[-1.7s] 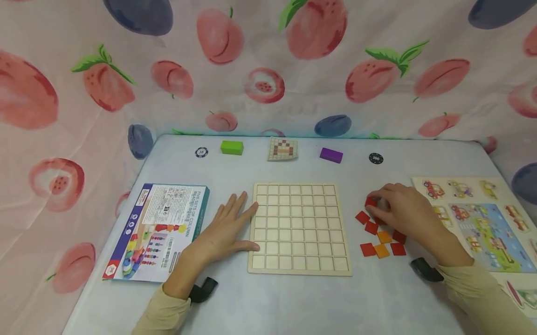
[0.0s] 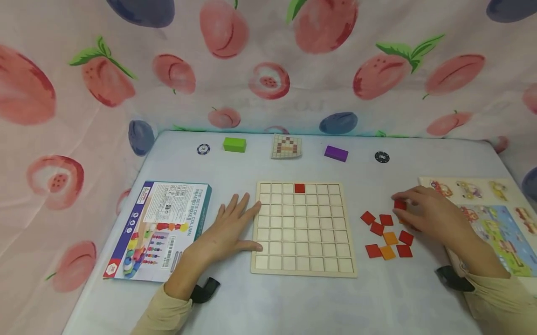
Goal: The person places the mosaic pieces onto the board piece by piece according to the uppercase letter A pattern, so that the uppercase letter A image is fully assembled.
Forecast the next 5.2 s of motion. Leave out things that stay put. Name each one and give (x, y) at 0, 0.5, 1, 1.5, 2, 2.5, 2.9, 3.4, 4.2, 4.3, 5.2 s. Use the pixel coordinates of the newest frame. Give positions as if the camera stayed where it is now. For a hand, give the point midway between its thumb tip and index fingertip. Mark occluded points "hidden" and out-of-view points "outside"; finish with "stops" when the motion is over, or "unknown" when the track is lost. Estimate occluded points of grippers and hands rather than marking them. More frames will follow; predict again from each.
red square mosaic tile: (400, 204) (391, 201) (321, 197) (312, 198) stops
red square mosaic tile: (368, 218) (368, 218) (368, 217) (368, 217) (368, 217) (367, 212) (329, 213) (325, 210) stops
red square mosaic tile: (386, 220) (386, 220) (386, 220) (386, 220) (386, 220) (386, 220) hidden hidden (384, 215) (384, 215) (325, 222)
right hand: (392, 207) (385, 204) (322, 199) (318, 203) (363, 219) (365, 215) (331, 215) (345, 217) (383, 218) (383, 217) (325, 227)

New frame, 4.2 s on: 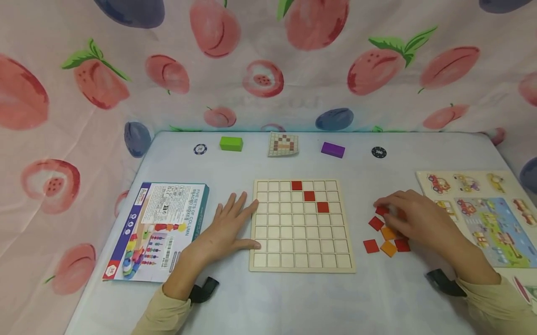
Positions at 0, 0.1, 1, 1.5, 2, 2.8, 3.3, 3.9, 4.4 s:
red square mosaic tile: (382, 210) (382, 210) (323, 219) stops
red square mosaic tile: (417, 220) (417, 220) (417, 220) (416, 219) (416, 219) (330, 233) stops
red square mosaic tile: (376, 223) (376, 223) (376, 223) (376, 223) (376, 223) (376, 223) (376, 223) (376, 223) (360, 211)
right hand: (381, 214) (380, 212) (323, 223) (357, 217) (415, 223) (333, 236) (330, 235) (381, 231) (358, 218)

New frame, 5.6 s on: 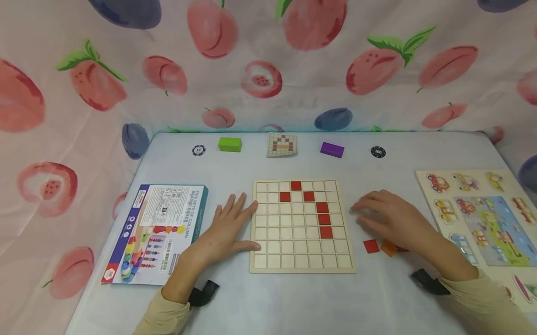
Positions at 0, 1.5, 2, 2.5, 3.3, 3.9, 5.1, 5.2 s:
red square mosaic tile: (371, 246) hidden hidden hidden (341, 229) (274, 221) stops
right hand: (354, 217) (283, 211) (280, 213) (344, 234) (338, 232) (273, 226) (379, 254) (387, 252)

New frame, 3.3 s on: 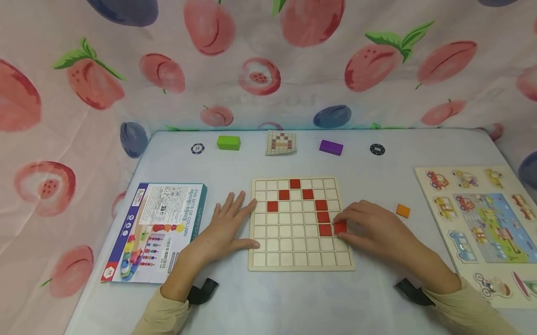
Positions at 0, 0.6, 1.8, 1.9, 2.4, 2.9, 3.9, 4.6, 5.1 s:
red square mosaic tile: (340, 227) (272, 219) stops
red square mosaic tile: (401, 242) (401, 242) hidden hidden (405, 242) (300, 238) (273, 231) stops
orange square mosaic tile: (403, 211) (403, 211) (403, 211) (403, 211) (403, 211) (403, 211) (403, 211) (397, 212) (311, 218)
right hand: (336, 230) (272, 224) (378, 251) (386, 250) (399, 245) (302, 242) (310, 231) (395, 214) (312, 219)

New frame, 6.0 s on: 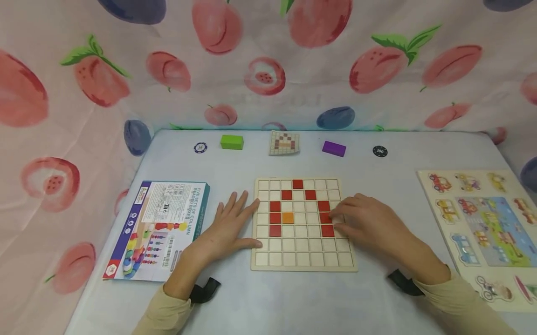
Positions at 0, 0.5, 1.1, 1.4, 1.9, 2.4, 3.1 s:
orange square mosaic tile: (388, 231) (386, 231) (347, 219) (307, 219) (300, 218) stops
right hand: (334, 223) (381, 232) (346, 221) (307, 221) (309, 224) (374, 250) unknown

